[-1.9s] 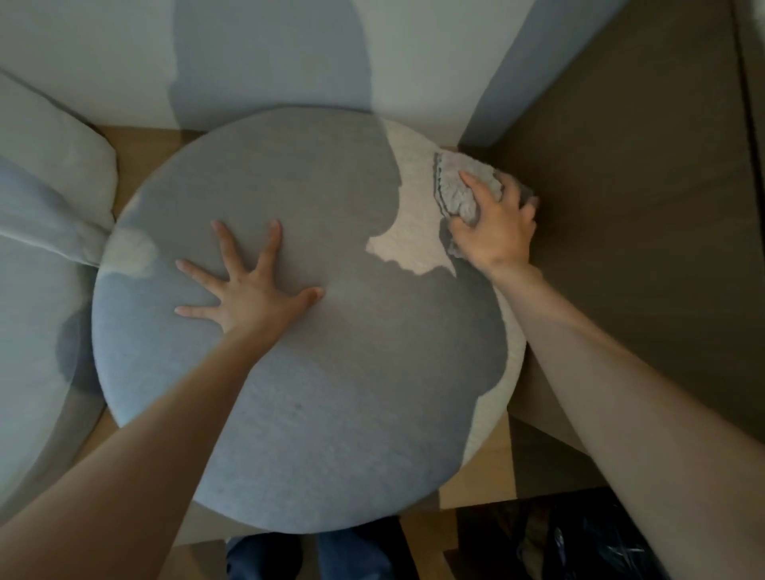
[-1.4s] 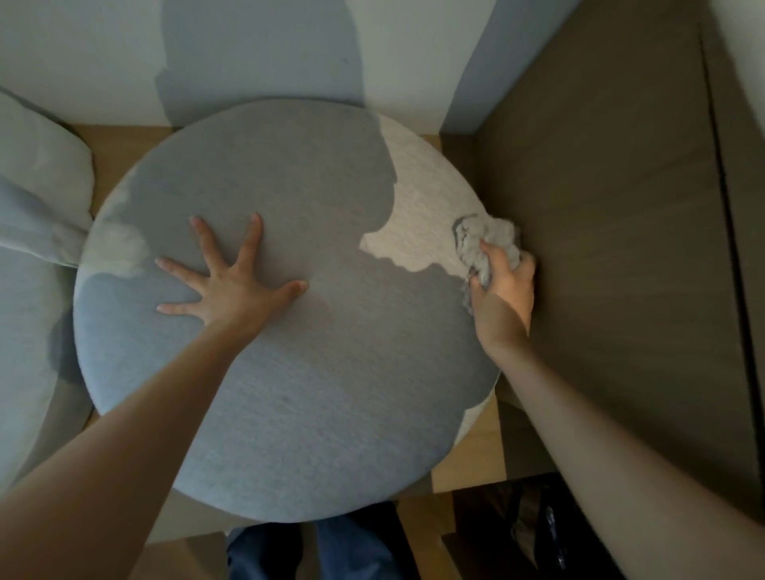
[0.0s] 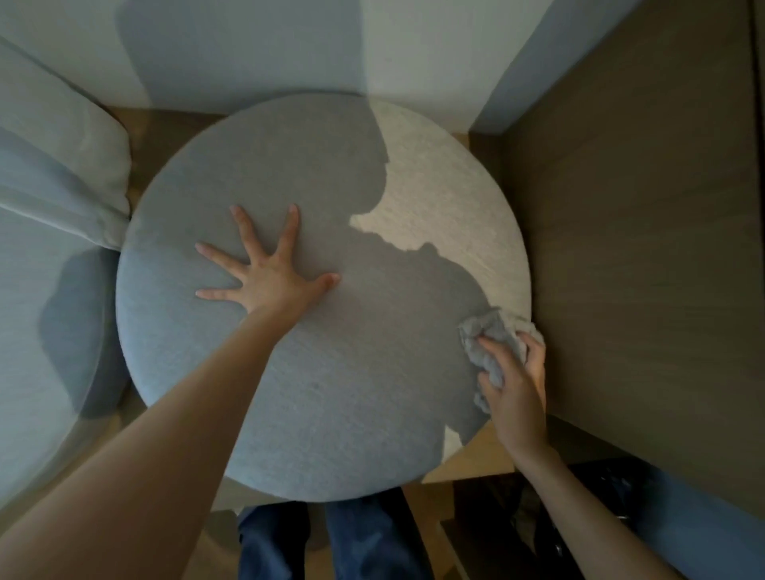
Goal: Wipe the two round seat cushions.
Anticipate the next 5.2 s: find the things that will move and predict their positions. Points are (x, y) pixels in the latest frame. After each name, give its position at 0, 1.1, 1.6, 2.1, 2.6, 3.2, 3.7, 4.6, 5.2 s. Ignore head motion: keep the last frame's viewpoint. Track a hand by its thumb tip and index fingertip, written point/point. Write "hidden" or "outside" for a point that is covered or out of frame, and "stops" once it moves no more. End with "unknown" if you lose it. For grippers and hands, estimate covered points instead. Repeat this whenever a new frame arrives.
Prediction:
gray textured cleaning cloth: (496, 344) (471, 341) (327, 131) (390, 249) (216, 129) (284, 127) (216, 173) (269, 180) (120, 321)
left hand: (341, 277)/(297, 207) (339, 275)/(291, 205) (338, 274)/(291, 204) (302, 271)/(267, 220) (211, 343)/(118, 314) (213, 341)/(121, 314) (215, 342)/(122, 312) (200, 357)/(105, 332) (200, 370)/(134, 332)
right hand: (481, 371)/(474, 339) (463, 371)/(456, 345) (332, 152)/(320, 115) (387, 273)/(384, 241) (221, 141)/(213, 116) (280, 134)/(278, 102) (215, 191)/(193, 161) (282, 210)/(255, 172) (143, 360)/(100, 315)

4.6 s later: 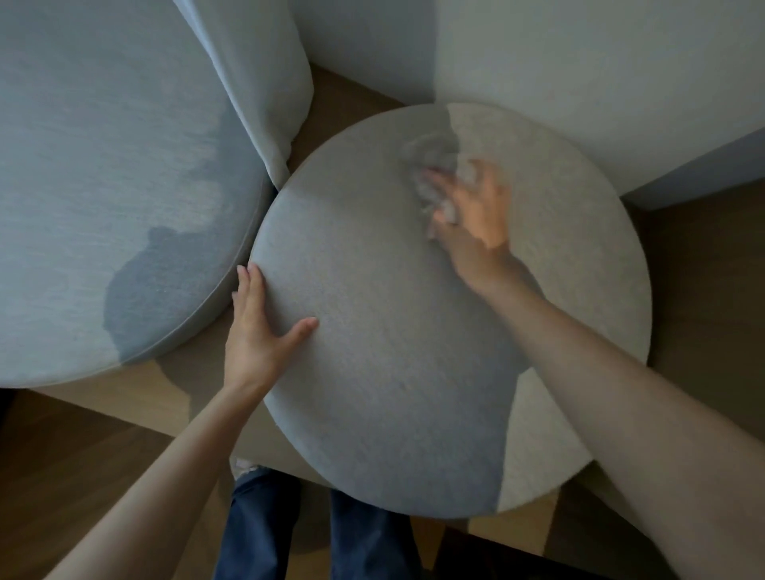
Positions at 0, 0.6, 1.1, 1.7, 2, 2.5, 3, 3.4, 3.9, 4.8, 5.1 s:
gray textured cleaning cloth: (442, 177) (271, 254) (254, 279) (498, 203) (421, 230) (542, 226) (447, 272) (387, 310) (533, 293) (383, 385) (495, 382)
left hand: (315, 314)/(246, 257) (309, 325)/(266, 267) (307, 360)/(256, 294) (315, 332)/(254, 283) (325, 323)/(265, 272) (325, 323)/(271, 278) (319, 337)/(275, 286) (344, 387)/(308, 323) (340, 394)/(307, 328) (338, 438)/(323, 371) (333, 450)/(321, 382)
right hand: (440, 208)/(433, 165) (274, 296)/(259, 241) (231, 295)/(256, 263) (508, 210)/(515, 183) (420, 263)/(430, 227) (545, 236)/(574, 209) (456, 286)/(458, 251) (390, 338)/(399, 303) (526, 301)/(557, 282) (382, 410)/(399, 375) (494, 394)/(511, 362)

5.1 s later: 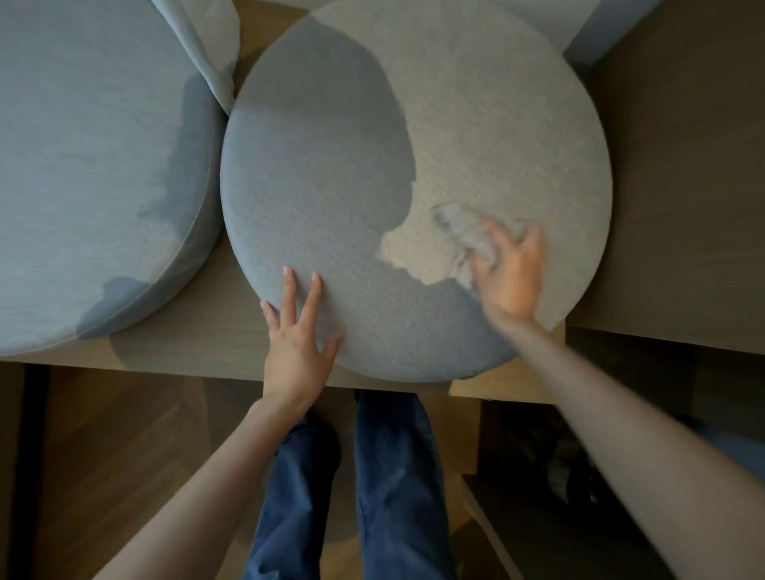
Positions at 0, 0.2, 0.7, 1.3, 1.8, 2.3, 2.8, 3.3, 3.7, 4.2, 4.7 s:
gray textured cleaning cloth: (473, 239) (519, 241) (510, 278) (454, 329) (449, 347) (345, 225) (224, 115) (244, 261) (356, 374) (555, 412) (551, 341)
left hand: (340, 331)/(312, 270) (342, 342)/(321, 279) (327, 362)/(324, 293) (313, 366)/(324, 294) (315, 368)/(324, 293) (273, 336)/(248, 290) (266, 322)/(249, 291) (254, 356)/(238, 320) (262, 377)/(256, 319) (391, 399)/(385, 351) (417, 375)/(403, 325)
right hand: (475, 251)/(483, 216) (509, 251)/(536, 227) (508, 289)/(523, 256) (456, 340)/(466, 308) (441, 370)/(461, 338) (346, 232)/(355, 192) (228, 129)/(216, 106) (254, 279)/(237, 264) (372, 399)/(354, 391) (544, 418)/(551, 395) (536, 348)/(556, 326)

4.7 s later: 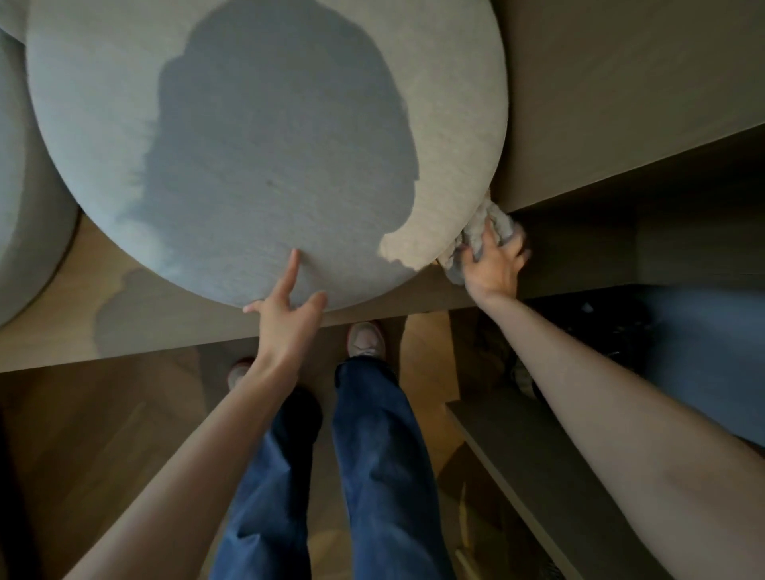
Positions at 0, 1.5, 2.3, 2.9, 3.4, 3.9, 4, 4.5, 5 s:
gray textured cleaning cloth: (478, 237) (380, 316) (431, 291) (271, 354) (132, 324) (80, 292) (97, 284) (120, 287) (137, 311)
left hand: (320, 295)/(296, 245) (298, 340)/(293, 283) (290, 341)/(293, 284) (177, 411)/(174, 359) (97, 428)/(80, 381) (132, 304)/(87, 264) (147, 287)/(103, 244) (159, 288)/(131, 258) (173, 315)/(149, 278)
right hand: (463, 248)/(481, 220) (380, 327)/(396, 291) (428, 290)/(447, 263) (273, 356)/(283, 325) (101, 313)/(142, 268) (125, 230)/(94, 187) (117, 224)/(83, 185) stops

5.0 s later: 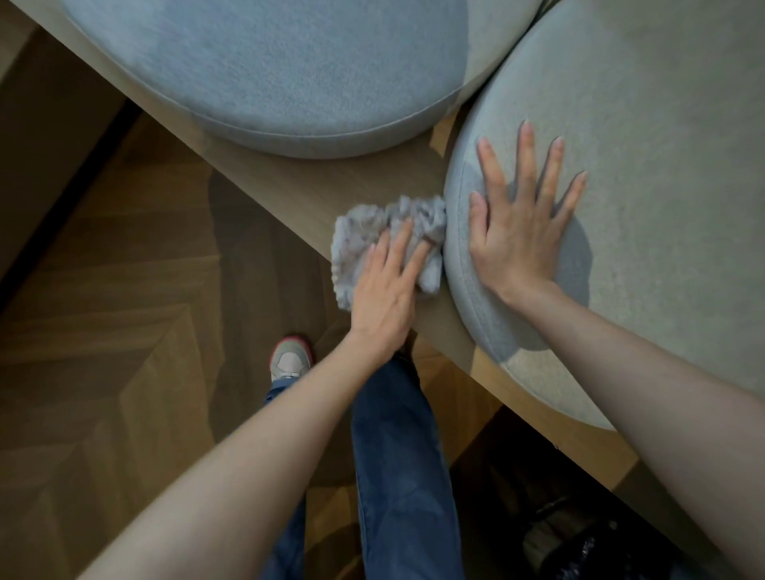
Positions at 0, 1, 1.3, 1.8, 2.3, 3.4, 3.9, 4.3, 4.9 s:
gray textured cleaning cloth: (385, 246) (314, 221) (386, 222) (398, 268) (440, 346) outside outside outside outside
left hand: (407, 277)/(421, 233) (336, 258)/(357, 206) (412, 247)/(428, 214) (420, 294)/(429, 254) (421, 351)/(435, 320) outside outside outside outside
right hand: (478, 195)/(488, 142) (478, 195)/(491, 138) (478, 194)/(491, 139) (478, 196)/(489, 143) (521, 232)/(502, 203) outside outside outside outside

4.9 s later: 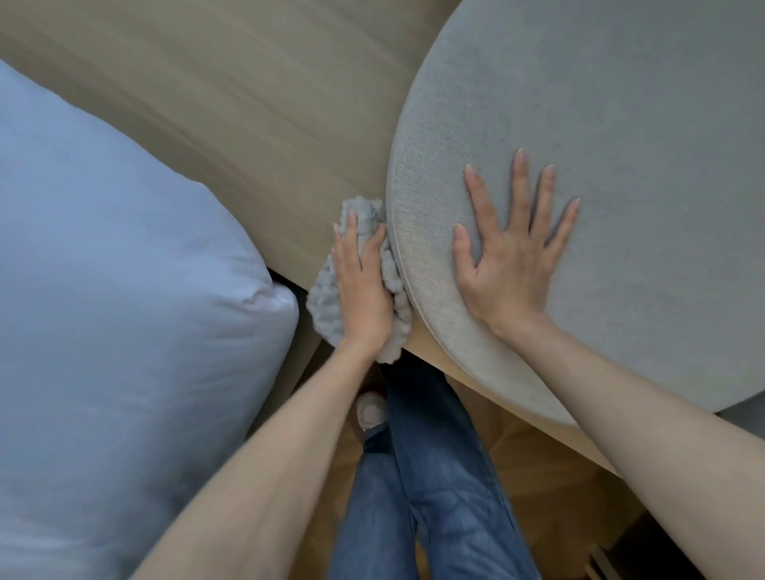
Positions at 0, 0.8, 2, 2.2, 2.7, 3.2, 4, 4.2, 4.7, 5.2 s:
gray textured cleaning cloth: (359, 277) (492, 510) outside (693, 329) outside outside outside outside outside outside
left hand: (389, 259)/(380, 224) (461, 476)/(450, 455) (627, 328)/(606, 300) (608, 299)/(612, 253) (646, 223)/(674, 163) (698, 205)/(729, 98) (707, 204)/(738, 93) (706, 204)/(737, 93) (691, 203)/(728, 95) (701, 208)/(736, 100)
right hand: (460, 226)/(475, 168) (526, 542)/(514, 489) outside (641, 362)/(676, 288) outside outside outside outside outside outside

